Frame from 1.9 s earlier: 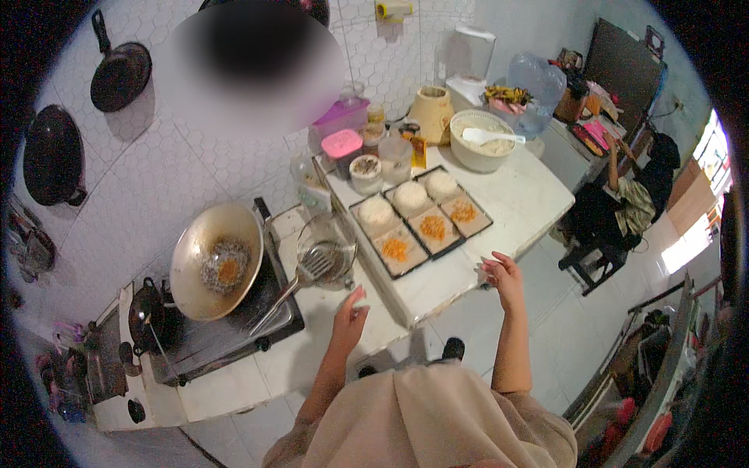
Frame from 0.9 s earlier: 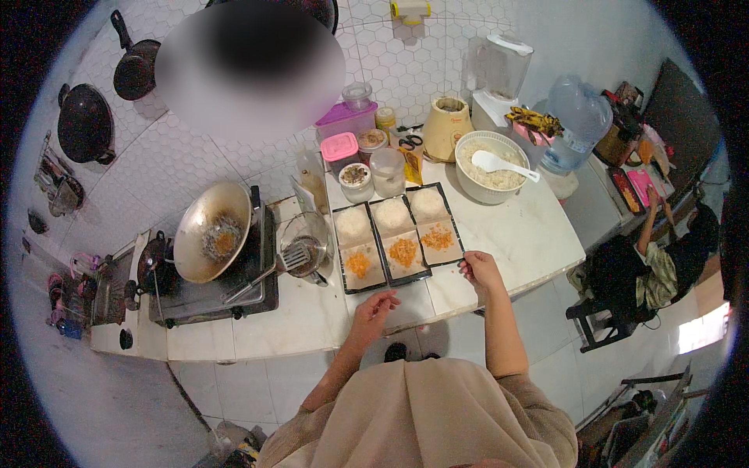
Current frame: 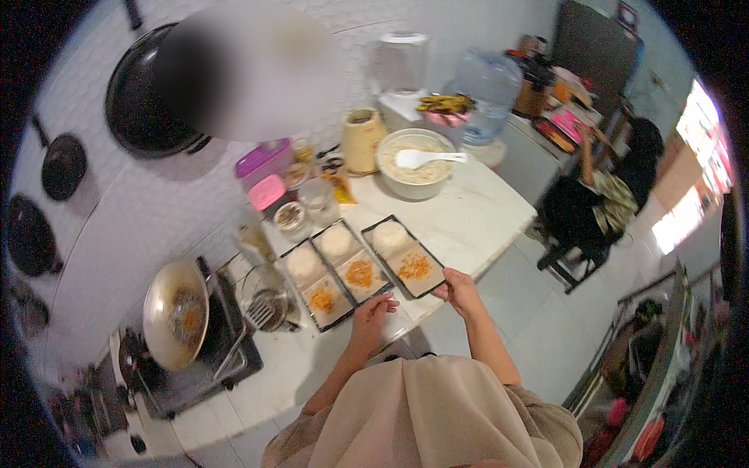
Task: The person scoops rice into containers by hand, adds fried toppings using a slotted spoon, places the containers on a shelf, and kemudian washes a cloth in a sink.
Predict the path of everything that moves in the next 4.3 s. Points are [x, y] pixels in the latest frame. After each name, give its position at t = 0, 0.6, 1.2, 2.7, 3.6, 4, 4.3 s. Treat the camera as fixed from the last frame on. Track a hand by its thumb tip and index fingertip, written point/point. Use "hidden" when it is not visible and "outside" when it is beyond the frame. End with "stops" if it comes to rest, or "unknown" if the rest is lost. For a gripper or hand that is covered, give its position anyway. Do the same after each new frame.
black rectangular tray of rice and fried topping: [405, 256] [526, 324] [612, 375] hidden hidden hidden hidden
left hand: [386, 304]/[392, 299] [489, 327]/[493, 312] [589, 361]/[591, 349] unknown
right hand: [447, 271]/[435, 272] [541, 364]/[529, 361] [595, 414]/[590, 407] unknown

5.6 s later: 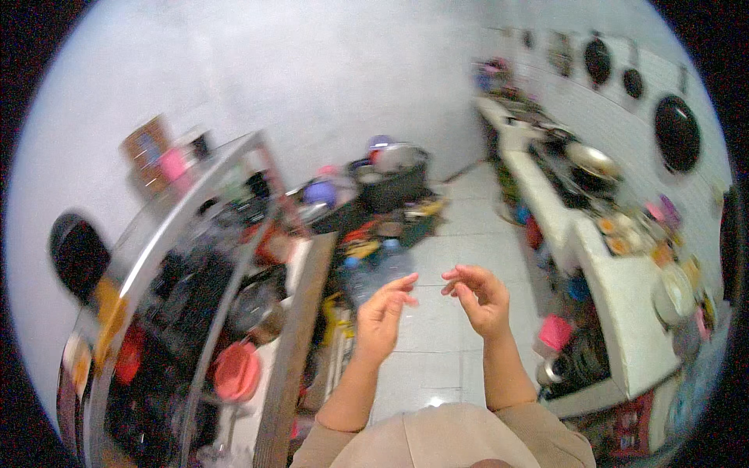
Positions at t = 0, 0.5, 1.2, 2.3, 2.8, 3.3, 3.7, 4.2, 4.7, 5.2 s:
black rectangular tray of rice and fried topping: hidden [626, 246] [626, 246] [627, 246] [629, 247] [661, 267] [638, 367] [382, 461] [135, 407] [104, 350]
left hand: [402, 293]/[416, 287] [594, 250]/[610, 269] [602, 241]/[600, 248] [604, 251]/[607, 252] [602, 254]/[614, 253] [625, 257]/[650, 270] [601, 327]/[633, 374] [465, 415]/outside [188, 451]/[137, 415] [116, 381]/[111, 361]
right hand: [458, 289]/[458, 270] [631, 287]/[631, 279] [617, 276]/[620, 277] [614, 270]/[618, 271] [615, 274]/[624, 275] [625, 291]/[640, 306] [572, 356]/[582, 403] [391, 373]/[339, 426] [196, 359]/[162, 364] [134, 314]/[124, 324]

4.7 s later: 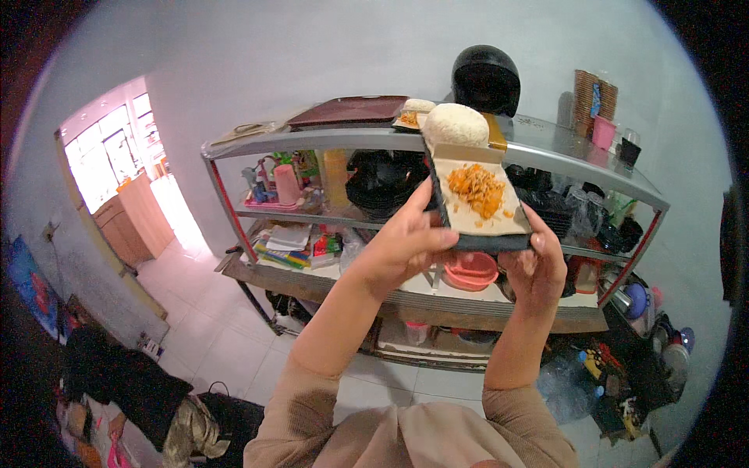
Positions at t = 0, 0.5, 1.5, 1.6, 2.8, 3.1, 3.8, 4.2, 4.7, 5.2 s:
black rectangular tray of rice and fried topping: [472, 178] [470, 135] [464, 121] stops
left hand: [456, 235]/[450, 178] [455, 152]/[466, 144] [455, 148]/[455, 142] [455, 148]/[455, 142] [461, 188]/[460, 175] [453, 241]/[449, 235] unknown
right hand: [538, 236]/[507, 200] [518, 159]/[500, 150] [497, 136]/[494, 140] [496, 135]/[493, 139] [504, 171]/[499, 158] [471, 216]/[463, 210] unknown

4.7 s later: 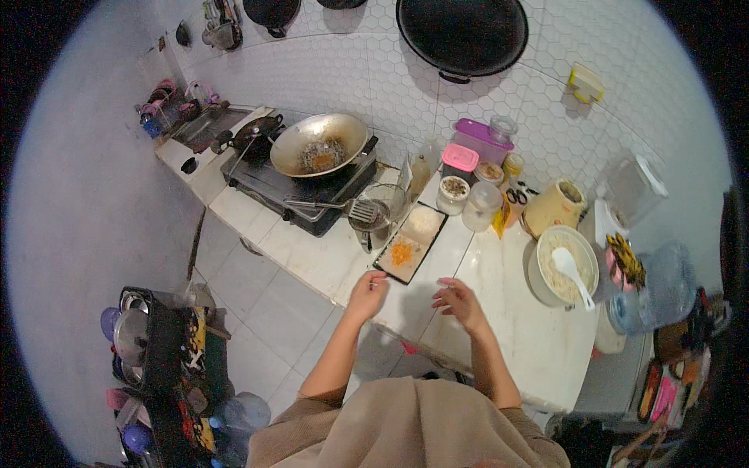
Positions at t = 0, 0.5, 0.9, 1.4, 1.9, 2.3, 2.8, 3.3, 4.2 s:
black rectangular tray of rice and fried topping: [410, 242] [411, 241] [414, 242] [429, 270] outside hidden hidden hidden hidden
left hand: [387, 285]/[384, 278] [378, 270]/[380, 260] [387, 275]/[397, 260] [385, 300]/[402, 285] outside unknown
right hand: [444, 292]/[440, 283] [423, 274]/[425, 266] [419, 283]/[425, 278] [422, 321]/[431, 309] outside unknown

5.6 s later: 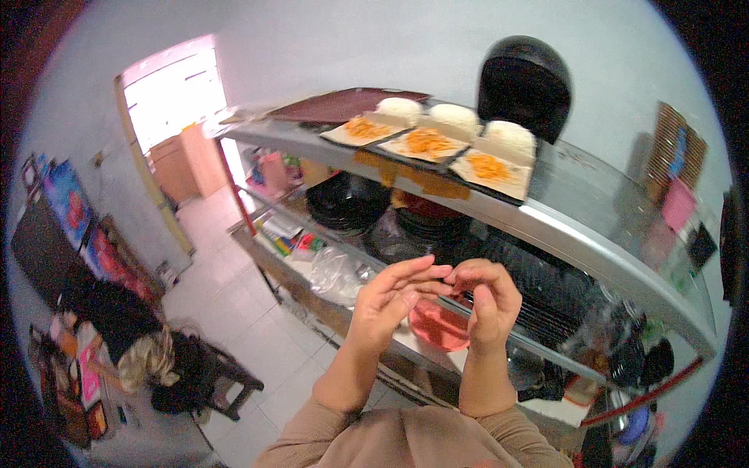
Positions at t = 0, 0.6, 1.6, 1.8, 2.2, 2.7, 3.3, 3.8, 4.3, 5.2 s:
left hand: [415, 294]/[423, 253] [250, 433]/[232, 419] unknown
right hand: [475, 287]/[463, 274] [261, 418]/[242, 410] unknown

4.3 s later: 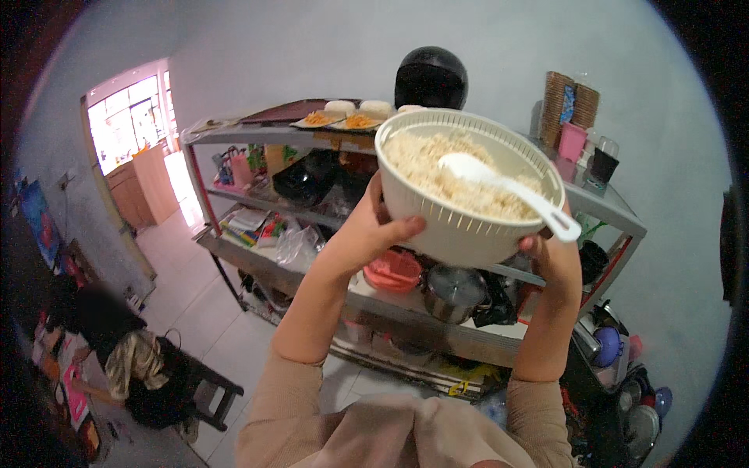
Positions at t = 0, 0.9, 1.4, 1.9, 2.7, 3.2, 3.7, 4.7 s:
white plastic bowl of rice with paddle: [468, 185] [479, 123] [476, 122] [477, 120] hidden hidden hidden hidden
left hand: [417, 213]/[399, 165] [461, 121]/[443, 110] [464, 133]/[438, 120] [465, 165]/[455, 147] [610, 408]/[633, 397] [636, 434]/[639, 440] unknown
right hand: [501, 241]/[536, 167] [514, 125]/[529, 119] [514, 126]/[527, 118] [521, 160]/[550, 146] [613, 459]/[631, 462] unknown

